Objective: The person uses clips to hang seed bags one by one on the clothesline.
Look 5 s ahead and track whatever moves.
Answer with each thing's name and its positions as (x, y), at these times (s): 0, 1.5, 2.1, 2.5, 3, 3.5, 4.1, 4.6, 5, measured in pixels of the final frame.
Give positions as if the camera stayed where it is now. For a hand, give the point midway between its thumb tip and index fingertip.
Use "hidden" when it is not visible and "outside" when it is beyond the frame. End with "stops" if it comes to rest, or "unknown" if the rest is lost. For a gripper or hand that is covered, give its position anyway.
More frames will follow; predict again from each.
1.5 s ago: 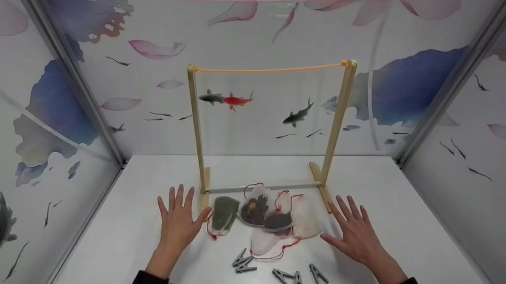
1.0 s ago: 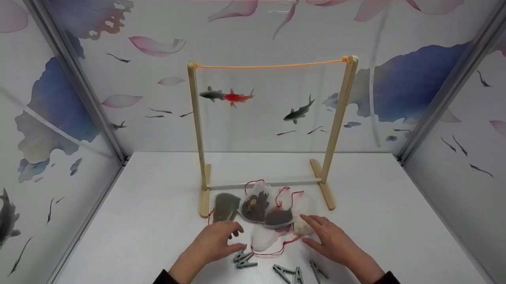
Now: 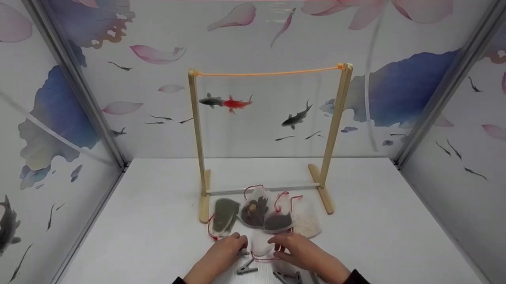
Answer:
mesh bag of green seeds: (225, 216) (225, 216) (225, 216) (225, 209) (222, 211) (217, 173) (234, 115) (237, 106) (238, 109)
gray clip: (244, 252) (264, 209) (264, 207) (274, 183) (265, 142) (254, 98) (249, 70) (250, 85) (248, 90)
left hand: (247, 249) (265, 211) (264, 209) (236, 227) (228, 222) (225, 158) (236, 96) (236, 86) (234, 87)
right hand: (275, 249) (271, 212) (277, 209) (284, 185) (275, 145) (264, 102) (259, 71) (260, 83) (259, 88)

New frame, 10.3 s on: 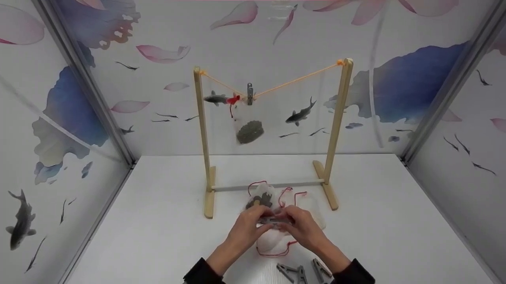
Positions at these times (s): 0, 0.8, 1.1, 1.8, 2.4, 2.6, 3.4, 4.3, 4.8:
mesh bag of large brown seeds: (260, 198) (262, 203) (262, 203) (260, 199) (265, 163) (268, 157) (269, 123) (270, 117) (275, 124)
gray clip: (273, 220) (288, 180) (288, 176) (288, 153) (293, 118) (293, 109) (281, 86) (278, 93) (278, 91)
left hand: (277, 218) (263, 192) (265, 194) (267, 183) (273, 146) (274, 136) (272, 100) (274, 98) (276, 111)
right hand: (281, 221) (295, 184) (295, 178) (295, 154) (302, 121) (302, 110) (287, 84) (284, 93) (290, 100)

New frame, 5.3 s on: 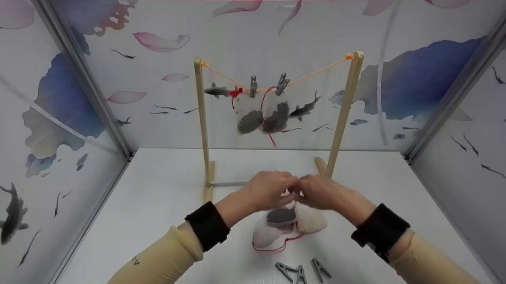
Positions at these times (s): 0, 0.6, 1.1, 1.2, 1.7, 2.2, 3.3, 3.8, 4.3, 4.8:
mesh bag of red seeds: (269, 234) (269, 234) (269, 234) (269, 234) hidden hidden hidden (275, 232) (278, 225) (240, 169)
gray clip: (285, 271) (285, 271) (281, 253) (281, 252) (282, 231) (287, 224) (285, 223) (302, 194) (303, 160) (283, 119)
gray clip: (300, 275) (299, 275) (296, 250) (295, 247) stops
left hand: (299, 193) (287, 265) (283, 249) (282, 247) (285, 232) (288, 223) (288, 222) (272, 238) (267, 220) (239, 158)

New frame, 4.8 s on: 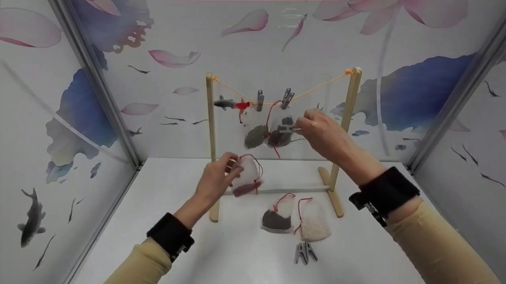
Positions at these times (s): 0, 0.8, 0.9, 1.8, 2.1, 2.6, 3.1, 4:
mesh bag of red seeds: (247, 177) (234, 126) (235, 127) (237, 130) (245, 123) (235, 129) stops
gray clip: (288, 129) (261, 93) (259, 94) (249, 98) stops
left hand: (246, 166) (237, 105) (238, 104) (243, 105) (251, 118) (287, 196) (303, 252) (297, 257)
right hand: (300, 132) (269, 94) (266, 95) (258, 97) (272, 111) (294, 184) unknown

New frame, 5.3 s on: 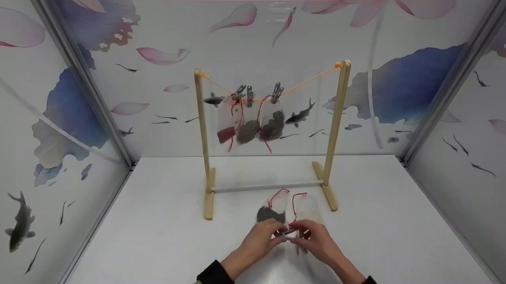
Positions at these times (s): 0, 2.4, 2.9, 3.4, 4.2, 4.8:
mesh bag of black seeds: (273, 210) hidden (296, 140) (295, 123) (295, 117) (294, 116)
gray clip: (290, 232) hidden hidden (304, 88) (300, 90) (300, 86)

